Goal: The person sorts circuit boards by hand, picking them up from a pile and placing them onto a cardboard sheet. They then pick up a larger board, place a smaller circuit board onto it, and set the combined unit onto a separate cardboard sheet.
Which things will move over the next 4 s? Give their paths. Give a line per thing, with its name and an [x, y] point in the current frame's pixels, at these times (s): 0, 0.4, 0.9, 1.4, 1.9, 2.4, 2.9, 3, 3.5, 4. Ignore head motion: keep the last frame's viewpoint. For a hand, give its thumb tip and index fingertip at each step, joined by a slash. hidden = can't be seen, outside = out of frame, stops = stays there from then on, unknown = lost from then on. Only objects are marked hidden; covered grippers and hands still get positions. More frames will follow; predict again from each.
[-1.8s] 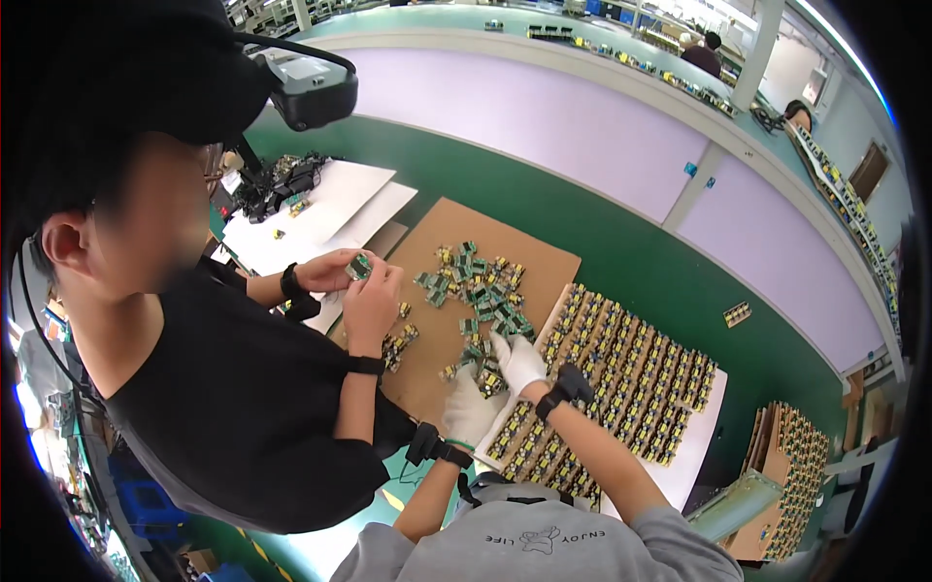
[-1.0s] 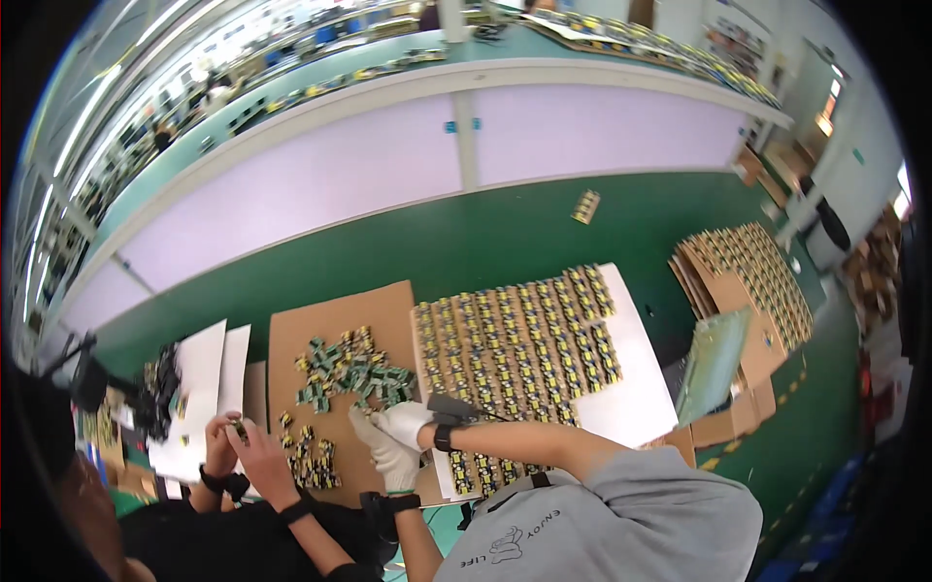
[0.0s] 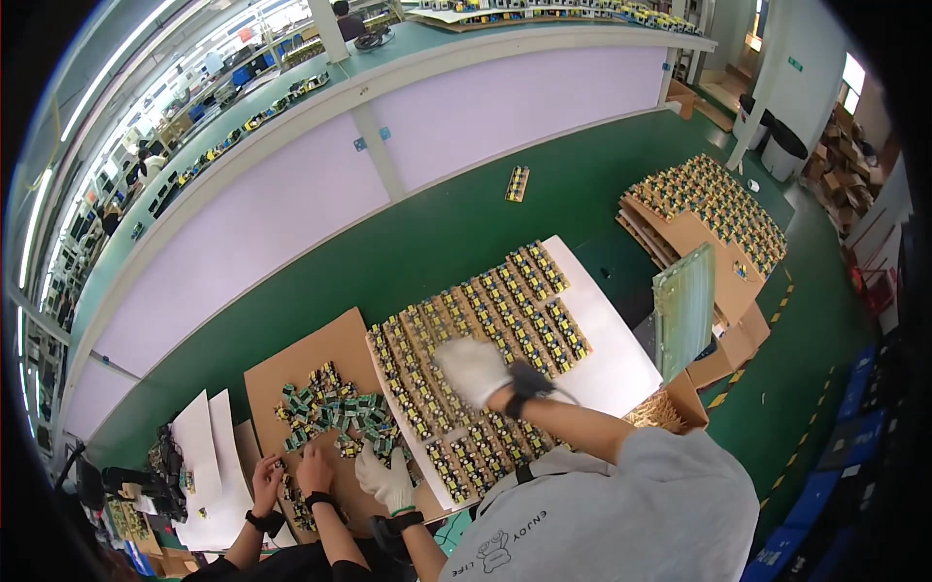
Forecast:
yellow-and-black circuit board strip: [568, 329] [566, 314] [695, 328] [682, 326] [673, 340] [658, 362] [691, 328] [685, 328] [688, 324] [689, 317]
left hand: [393, 456]/[366, 449] [416, 439]/[391, 433] [490, 413]/[467, 398] [539, 390]/[521, 374] [641, 365]/[624, 337] [643, 375]/[645, 343] [628, 367]/[597, 333] [624, 364]/[592, 336] [612, 367]/[585, 352] [620, 381]/[602, 366]
right hand: [449, 361]/[452, 362] [551, 319]/[568, 324] [687, 335]/[692, 344] [680, 330]/[688, 333] [682, 334]/[669, 329] [663, 372]/[672, 355] [684, 339]/[695, 337] [682, 338]/[693, 336] [685, 332]/[692, 327] [697, 318]/[696, 317]

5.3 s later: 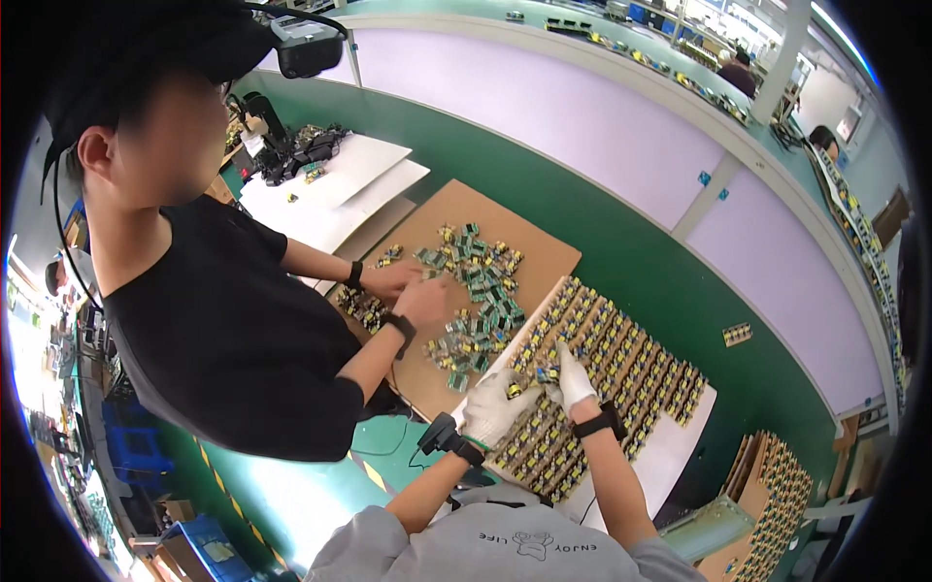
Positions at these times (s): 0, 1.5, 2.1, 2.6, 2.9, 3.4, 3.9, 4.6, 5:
yellow-and-black circuit board strip: [533, 381] [542, 288] hidden hidden hidden hidden hidden hidden hidden
yellow-and-black circuit board strip: [642, 423] [642, 423] [637, 433] [632, 441] [650, 476] [687, 550] [685, 544] [674, 554] [687, 545]
left hand: [539, 394]/[521, 378] [553, 308]/[531, 258] [510, 287]/[498, 264] [525, 345]/[520, 324] [544, 382]/[544, 362] [585, 435]/[592, 415] [636, 491]/[648, 472] [655, 548]/[677, 532] [668, 505]/[685, 470]
right hand: [569, 340]/[556, 352] [544, 274]/[532, 284] [634, 323]/[633, 322] [643, 417]/[641, 431] [664, 463]/[654, 462] [678, 544]/[675, 555] [680, 547]/[674, 547] [648, 554]/[667, 553] [670, 544]/[670, 550]

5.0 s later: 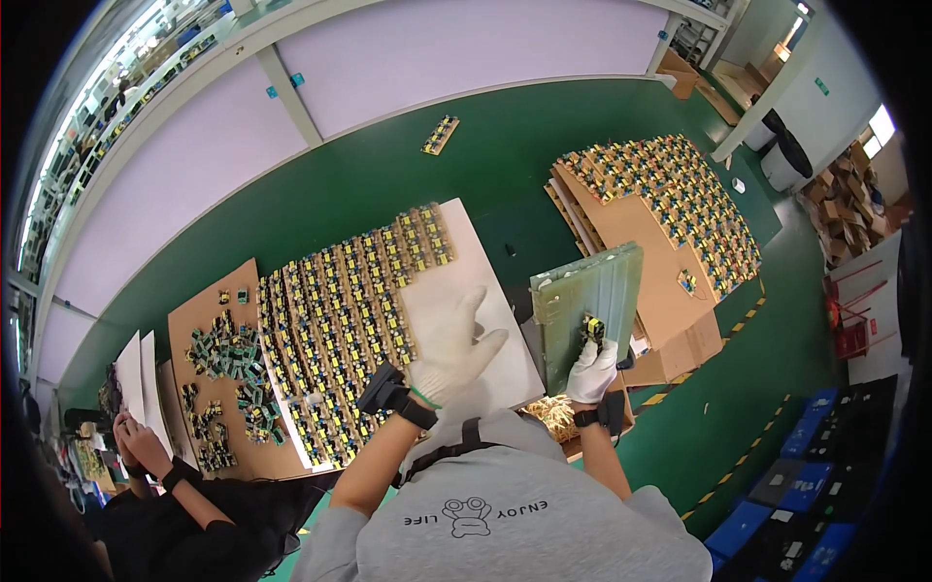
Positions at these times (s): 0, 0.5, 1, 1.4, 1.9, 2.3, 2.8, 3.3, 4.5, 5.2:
yellow-and-black circuit board strip: [593, 330] [596, 328] [570, 346] [402, 373] [246, 370] [220, 344] [209, 323] hidden hidden hidden
yellow-and-black circuit board strip: [395, 330] [395, 330] [395, 330] [395, 330] [395, 330] hidden hidden hidden [453, 339] [592, 329]
left hand: [500, 340]/[478, 295] [492, 351]/[473, 320] [504, 361]/[489, 335] [407, 353]/[415, 351] [234, 387]/[251, 377] [225, 350]/[242, 348] [213, 333]/[236, 330] [223, 346]/[245, 334] [297, 389]/[314, 385] [395, 364]/[405, 367]
right hand: [585, 340]/[596, 341] [606, 332]/[603, 333] [583, 347]/[577, 347] [463, 332]/[459, 361] [263, 305]/[282, 320] [234, 314]/[260, 319] [230, 302]/[255, 309] [232, 300]/[256, 313] [463, 338]/[458, 327] [583, 336]/[595, 346]

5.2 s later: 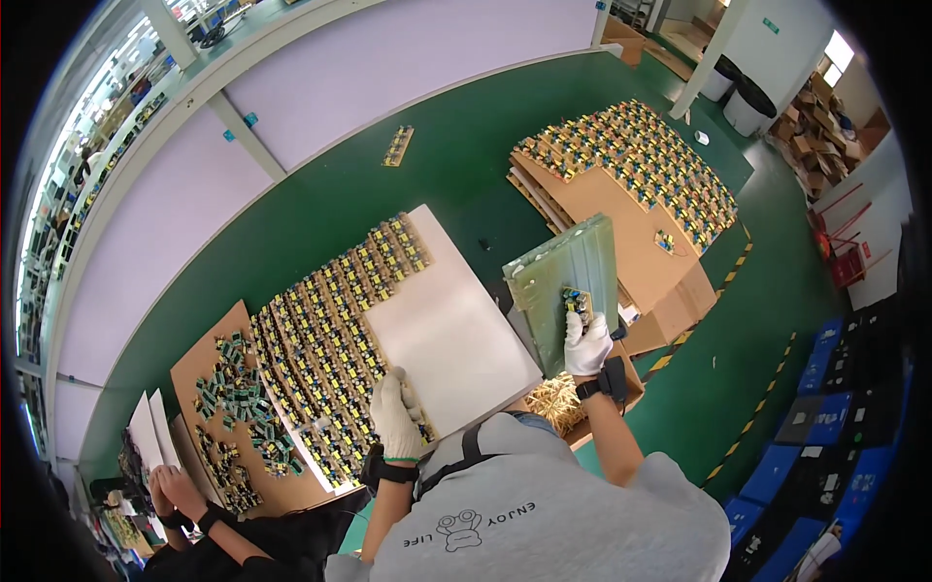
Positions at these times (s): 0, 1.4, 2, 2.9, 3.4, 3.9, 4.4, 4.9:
yellow-and-black circuit board strip: [577, 306] [575, 306] [576, 303] [390, 381] [288, 424] [282, 418] hidden hidden
left hand: [393, 376]/[403, 377] [500, 364]/[484, 341] [502, 366]/[496, 349] [379, 407]/[359, 385] [294, 433]/[270, 434] [283, 423]/[271, 423] [263, 418]/[250, 417] [265, 412]/[242, 407]
right hand: [570, 314]/[584, 321] [564, 313]/[584, 315] [586, 302]/[584, 306] [365, 342]/[376, 346] [257, 403]/[270, 393] [253, 396]/[275, 407] [258, 413]/[252, 409] [237, 405]/[251, 397]

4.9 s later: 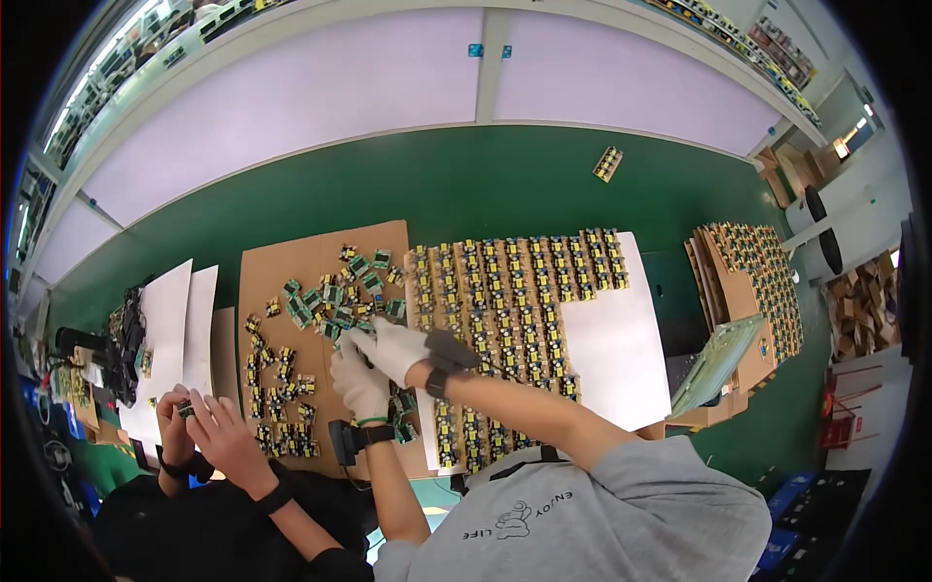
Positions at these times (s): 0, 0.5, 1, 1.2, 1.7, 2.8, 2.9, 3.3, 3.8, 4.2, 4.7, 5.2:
yellow-and-black circuit board strip: [555, 338] [550, 336] [652, 357] [713, 381] [704, 373] [712, 384] [720, 381] [710, 372] [707, 373] [674, 369] [578, 391] [448, 412]
left hand: [380, 352]/[349, 334] [405, 365]/[386, 352] [512, 393]/[501, 373] [557, 380]/[547, 360] [623, 367]/[621, 348] [688, 404]/[673, 367] [681, 398]/[661, 364] [669, 390]/[652, 370] [665, 387]/[647, 369] [681, 405]/[669, 368] [577, 413]/[565, 389] [463, 429]/[430, 423]
right hand: [364, 334]/[378, 330] [537, 327]/[557, 332] [665, 344]/[655, 343] [712, 379]/[712, 383] [702, 378]/[706, 381] [727, 380]/[718, 371] [723, 373]/[723, 371] [704, 374]/[709, 379] [714, 370]/[709, 371] [679, 372]/[666, 363] [586, 339]/[576, 356] [442, 371]/[445, 372]

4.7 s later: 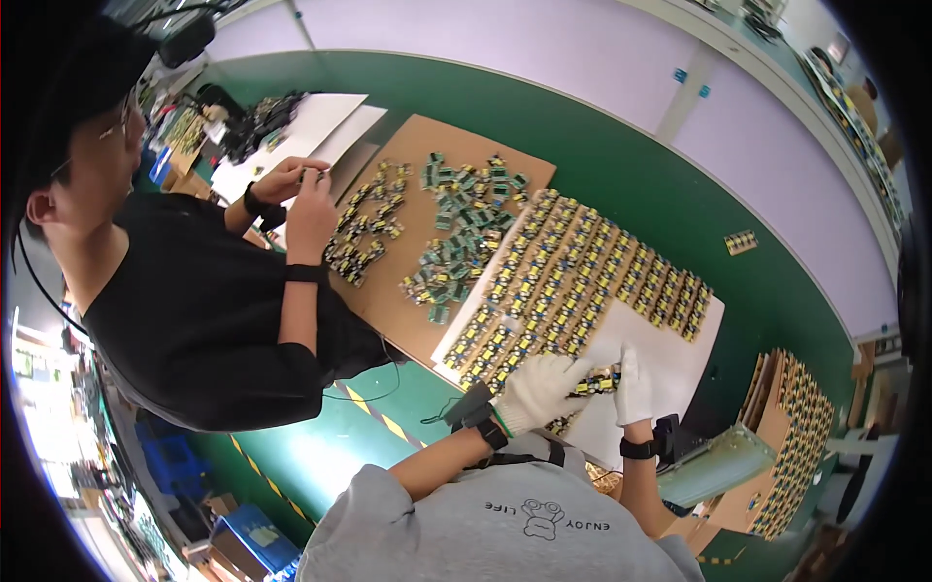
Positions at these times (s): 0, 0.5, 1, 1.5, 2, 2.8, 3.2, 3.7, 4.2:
yellow-and-black circuit board strip: [594, 383] [485, 322] [463, 289] [450, 279] [452, 268] hidden hidden hidden hidden
yellow-and-black circuit board strip: [587, 320] [587, 320] [587, 320] [587, 320] [587, 320] [584, 323] [605, 329] [704, 478] [706, 475]
left hand: [580, 398]/[586, 367] [484, 345]/[463, 321] [465, 302]/[441, 297] [465, 282]/[443, 273] [463, 279]/[435, 246] [482, 298]/[458, 270] [475, 304]/[453, 275] [482, 312]/[469, 281] [573, 351]/[573, 317]
right hand: [630, 349]/[612, 362] [504, 286]/[504, 294] [480, 254]/[487, 247] [445, 251]/[453, 266] [443, 253]/[456, 261] [584, 306]/[598, 321] [611, 308]/[617, 314] [696, 474]/[700, 480] [701, 473]/[705, 476]

